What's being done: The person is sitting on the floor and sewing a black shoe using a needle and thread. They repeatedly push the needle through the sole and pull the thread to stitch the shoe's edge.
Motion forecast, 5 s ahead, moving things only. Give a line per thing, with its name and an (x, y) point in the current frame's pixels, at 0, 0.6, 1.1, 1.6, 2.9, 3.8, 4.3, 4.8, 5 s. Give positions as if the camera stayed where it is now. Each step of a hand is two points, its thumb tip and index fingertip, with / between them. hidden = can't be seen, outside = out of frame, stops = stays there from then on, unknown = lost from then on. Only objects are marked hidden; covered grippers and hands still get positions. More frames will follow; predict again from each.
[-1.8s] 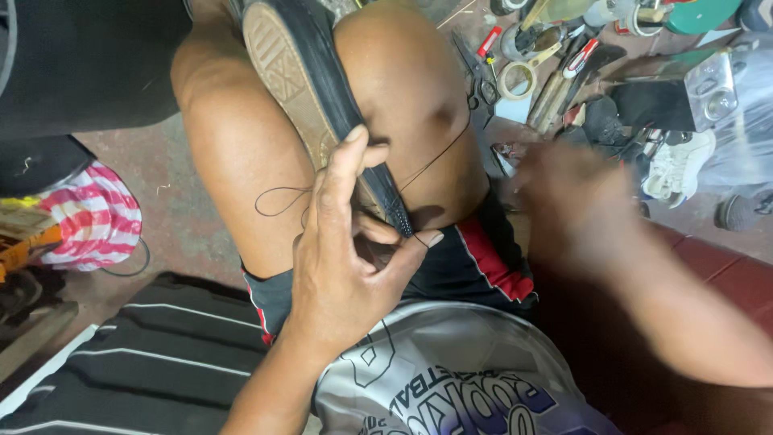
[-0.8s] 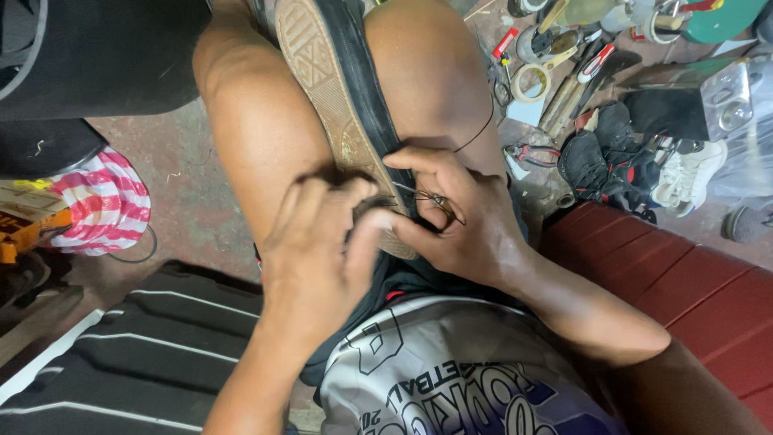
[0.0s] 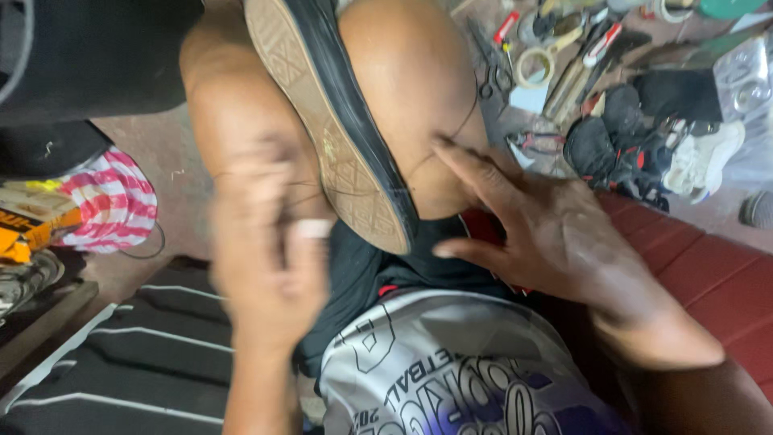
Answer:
black shoe with tan sole: (336, 121) (339, 108) (346, 108) (355, 115) (356, 109) (346, 135) (353, 128) (354, 133) (353, 136)
sewing awl with wooden handle: (416, 194) (405, 188) (506, 154) (488, 174) (423, 193) (444, 185) (452, 176) (444, 180) (459, 175)
black thread: (332, 193) (305, 161) (436, 185) (433, 172) (457, 144) (355, 196) (313, 217) (341, 197) (373, 198)
left hand: (317, 214)/(279, 169) (335, 183)/(323, 208) (386, 206)/(356, 206) (369, 211)/(337, 203) (407, 212)/(365, 183) (383, 222)/(341, 195) (297, 227)/(269, 192) (326, 221)/(309, 203) (382, 207)/(368, 195)
right hand: (430, 258)/(435, 136) (384, 238)/(392, 150) (479, 170)/(473, 198) (476, 169)/(459, 189) (462, 207)/(432, 181) (427, 193)/(429, 185) (434, 185)/(438, 177) stops

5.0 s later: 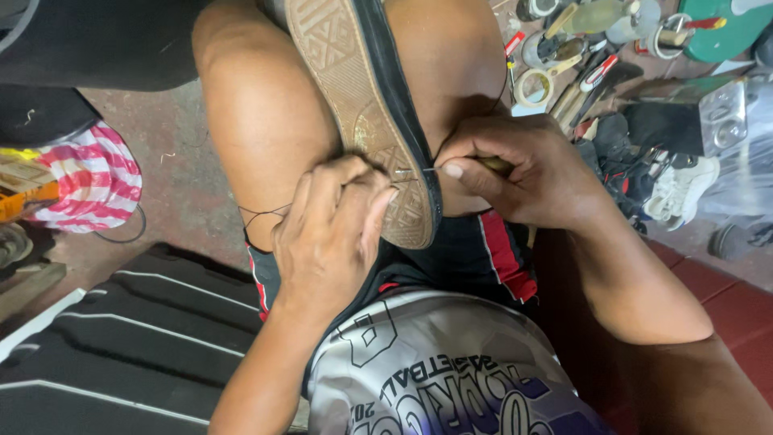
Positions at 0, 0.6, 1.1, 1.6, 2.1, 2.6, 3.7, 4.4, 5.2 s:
black shoe with tan sole: (365, 115) (370, 110) (368, 105) (367, 102) (362, 98) (363, 90) (367, 84) (374, 78) (371, 104)
sewing awl with wooden handle: (465, 164) (468, 163) (457, 170) (426, 171) (418, 173) (548, 138) (500, 191) (485, 188) (469, 185)
black thread: (380, 179) (398, 175) (340, 184) (376, 175) (374, 177) (445, 152) (454, 191) (444, 148) (327, 186)
left hand: (388, 189)/(376, 175) (399, 182)/(387, 170) (361, 214)/(350, 211) (366, 173)/(376, 169) (386, 184)/(376, 166) (434, 196)/(387, 162) (438, 213)/(435, 128) (455, 213)/(403, 96) (188, 220)/(206, 220)
right hand: (443, 169)/(446, 163) (447, 165)/(451, 161) (440, 175)/(442, 167) (441, 179)/(439, 170) (432, 193)/(453, 169) (486, 154)/(541, 149) (467, 214)/(469, 195) (527, 185)/(507, 172) (411, 225)/(435, 146)

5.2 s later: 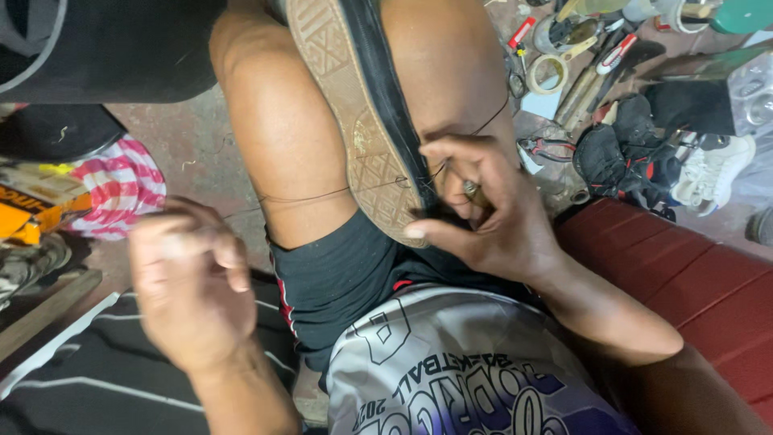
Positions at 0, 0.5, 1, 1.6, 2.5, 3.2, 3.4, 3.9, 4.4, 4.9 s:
black shoe with tan sole: (366, 111) (364, 112) (353, 110) (369, 100) (374, 117) (364, 111) (360, 111) (374, 97) (368, 107) (367, 98)
sewing awl with wooden handle: (467, 188) (452, 194) (452, 196) (443, 165) (461, 168) (433, 167) (434, 169) (490, 144) (558, 113) (429, 186)
black thread: (326, 193) (317, 193) (331, 153) (290, 71) (309, 194) (363, 181) (296, 176) (420, 186) (341, 181) (468, 150)
left hand: (193, 231)/(211, 230) (242, 243)/(211, 278) (371, 216)/(336, 176) (395, 182)/(384, 163) (170, 168)/(168, 179) (358, 180)/(330, 217) (346, 199)/(340, 220) (405, 201)/(344, 215) (253, 170)/(227, 176) (430, 209)/(380, 168)
right hand: (411, 230)/(432, 150) (402, 208)/(418, 146) (423, 235)/(445, 125) (411, 227)/(423, 125) (417, 229)/(432, 126) (402, 223)/(412, 129) (409, 228)/(424, 144) (454, 162)/(452, 195) (550, 128)/(511, 137) (462, 205)/(442, 179)

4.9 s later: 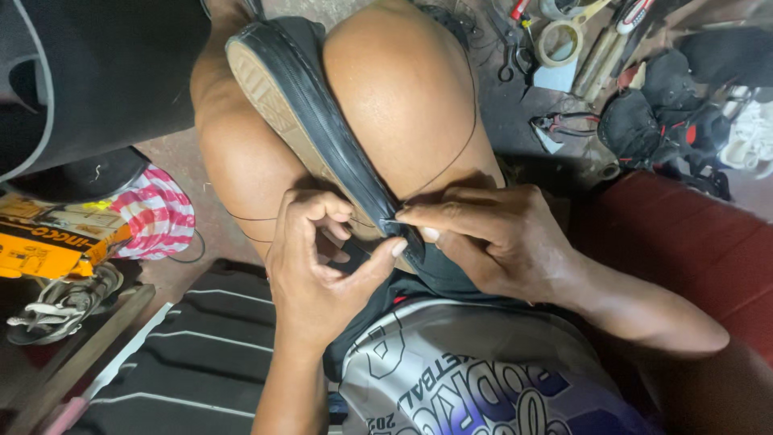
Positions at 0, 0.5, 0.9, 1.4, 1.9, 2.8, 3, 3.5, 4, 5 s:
black shoe with tan sole: (321, 143) (324, 138) (325, 150) (324, 161) (326, 151) (337, 134) (332, 129) (331, 136) (341, 150) (341, 158)
sewing awl with wooden handle: (399, 220) (404, 215) (411, 209) (427, 198) (400, 207) (397, 217) (396, 214) (402, 213) stops
black thread: (435, 178) (439, 174) (244, 229) (242, 233) (250, 228) (454, 167) (452, 166) (451, 167) (252, 224) (328, 230)
left hand: (404, 241)/(343, 211) (394, 237)/(351, 202) (387, 238)/(346, 206) (389, 242)/(343, 212) (396, 243)/(347, 209) (409, 238)/(354, 198) (409, 238)/(356, 197) (411, 241)/(358, 200) (405, 242)/(352, 208) (295, 233)/(316, 237)
right hand: (436, 234)/(410, 212) (457, 229)/(415, 205) (443, 207)/(405, 202) (409, 209)/(406, 207) (403, 215)/(442, 202) (447, 228)/(409, 207) (452, 230)/(407, 204) (465, 243)/(416, 202) (450, 204)/(412, 202) (435, 208)/(410, 203)

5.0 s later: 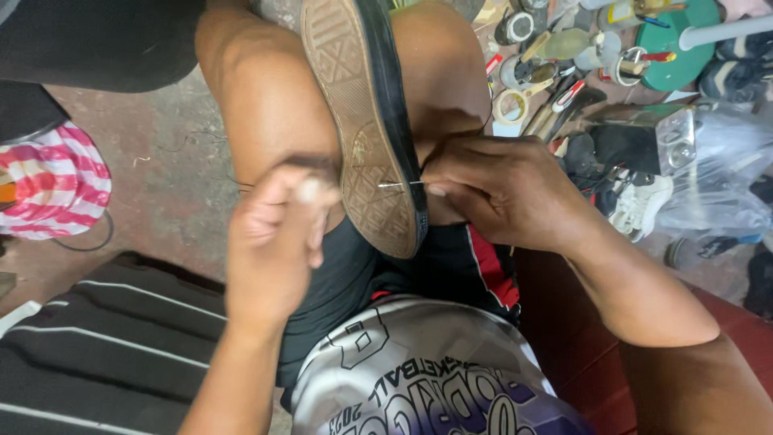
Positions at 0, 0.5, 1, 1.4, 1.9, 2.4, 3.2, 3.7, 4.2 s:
black shoe with tan sole: (368, 121) (363, 114) (363, 110) (362, 111) (372, 88) (385, 82) (396, 87) (384, 91) (378, 89)
sewing awl with wooden handle: (417, 182) (410, 180) (420, 177) (501, 170) (531, 191) hidden hidden (502, 187) hidden
black thread: (344, 187) (292, 188) (292, 191) (389, 179) (455, 176) (455, 179) (443, 170) (454, 188) (438, 129)
left hand: (310, 184)/(329, 194) (373, 188)/(374, 179) (373, 194)/(376, 185) (397, 196)/(376, 170) (456, 199)/(447, 167) (450, 185)/(450, 170) (429, 158)/(428, 149) (437, 207)/(451, 113) (443, 212)/(414, 90)
right hand: (446, 186)/(428, 175) (439, 181)/(434, 180) (419, 199)/(453, 177) (453, 174)/(510, 165) (470, 193)/(534, 187) (465, 186)/(526, 182) (470, 250)/(457, 189) (463, 200)/(463, 196) (668, 61)/(674, 63)

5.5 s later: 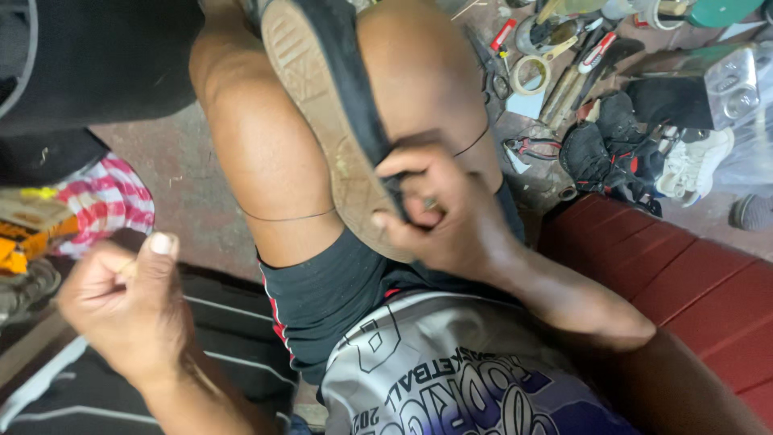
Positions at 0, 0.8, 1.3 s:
sewing awl with wooden handle: (425, 202) (395, 177) (429, 176)
black thread: (296, 217) (297, 157) (403, 188)
left hand: (168, 217)/(146, 279) (371, 196)/(344, 230) (352, 204)/(343, 190)
right hand: (382, 218)/(392, 162) (387, 238)/(388, 137) (432, 196)/(440, 192)

